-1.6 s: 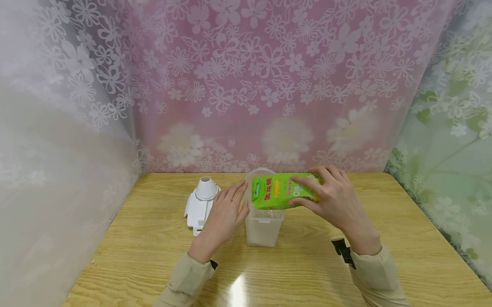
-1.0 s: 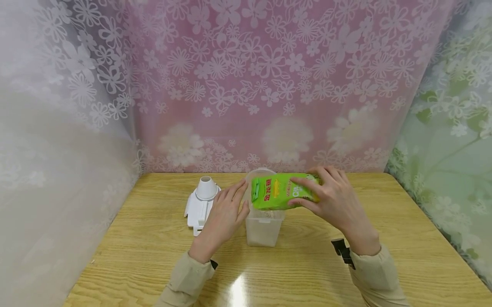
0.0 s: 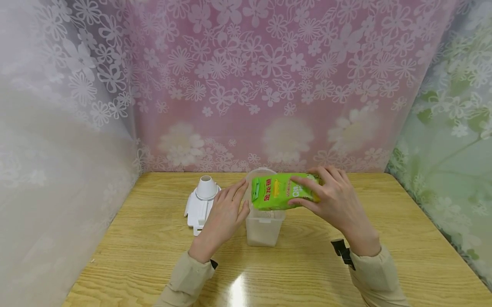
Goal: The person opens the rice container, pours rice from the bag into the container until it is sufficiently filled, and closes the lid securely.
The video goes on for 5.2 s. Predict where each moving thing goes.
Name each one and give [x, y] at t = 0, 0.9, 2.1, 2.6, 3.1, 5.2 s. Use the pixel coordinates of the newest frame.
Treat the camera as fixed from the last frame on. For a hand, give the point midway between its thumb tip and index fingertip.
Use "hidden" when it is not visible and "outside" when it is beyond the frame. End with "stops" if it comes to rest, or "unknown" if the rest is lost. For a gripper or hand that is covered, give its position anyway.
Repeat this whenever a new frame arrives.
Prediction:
green rice bag: [286, 190] [286, 191] [288, 178] [289, 175] [290, 174] [291, 172]
right hand: [295, 191] [295, 191] [296, 175] [297, 172] [297, 170] [297, 167]

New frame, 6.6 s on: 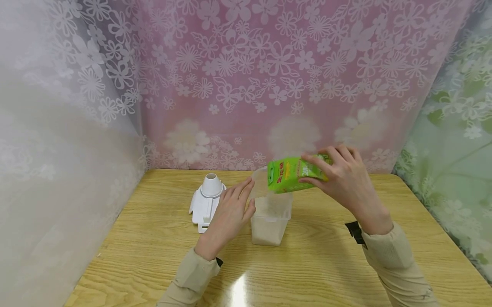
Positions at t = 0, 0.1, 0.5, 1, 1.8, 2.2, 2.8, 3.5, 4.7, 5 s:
green rice bag: [300, 174] [300, 174] [302, 177] [302, 177] [301, 180] [300, 182] [299, 185] [300, 183] [303, 176] [302, 179]
right hand: [305, 169] [305, 169] [307, 172] [308, 174] [306, 178] [306, 179] [303, 185] [303, 187] [301, 183] [299, 184]

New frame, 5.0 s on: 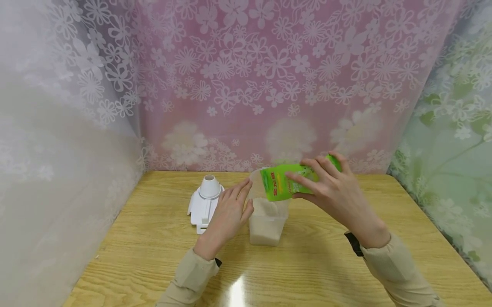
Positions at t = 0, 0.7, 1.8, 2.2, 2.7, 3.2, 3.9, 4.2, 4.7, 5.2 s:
green rice bag: [298, 179] [291, 183] [284, 184] [281, 184] [282, 183] [287, 178] [303, 169] [307, 168] [315, 170] [318, 173]
right hand: [296, 184] [303, 186] [302, 189] [297, 189] [298, 188] [305, 184] [319, 175] [323, 174] [331, 174] [333, 175]

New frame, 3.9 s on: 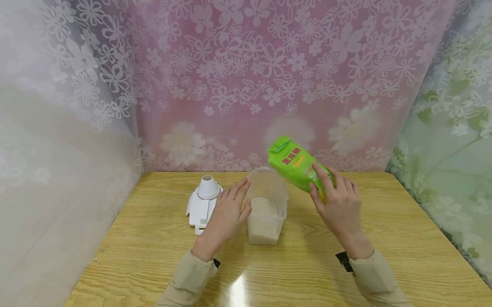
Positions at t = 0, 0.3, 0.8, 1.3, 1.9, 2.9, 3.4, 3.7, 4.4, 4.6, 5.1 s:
green rice bag: [301, 168] [304, 167] [312, 169] [315, 172] [317, 176] [319, 181] [323, 185] [325, 189] [329, 198] stops
right hand: [317, 174] [321, 173] [329, 172] [331, 174] [333, 176] [334, 181] [338, 182] [339, 186] [337, 191] [339, 190] [329, 196]

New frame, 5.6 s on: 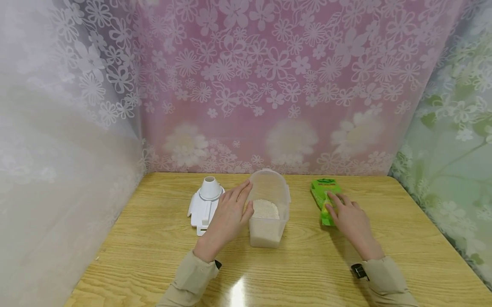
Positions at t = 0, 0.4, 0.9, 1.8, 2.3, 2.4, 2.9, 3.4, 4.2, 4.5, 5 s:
left hand: [257, 192] [257, 192] [257, 192] [257, 192] [257, 192] [257, 192] [257, 192] [257, 192] [257, 192] [259, 192] [241, 182]
right hand: [332, 199] [331, 203] [331, 209] [328, 205] [325, 199] [323, 198] [305, 192] [288, 199] stops

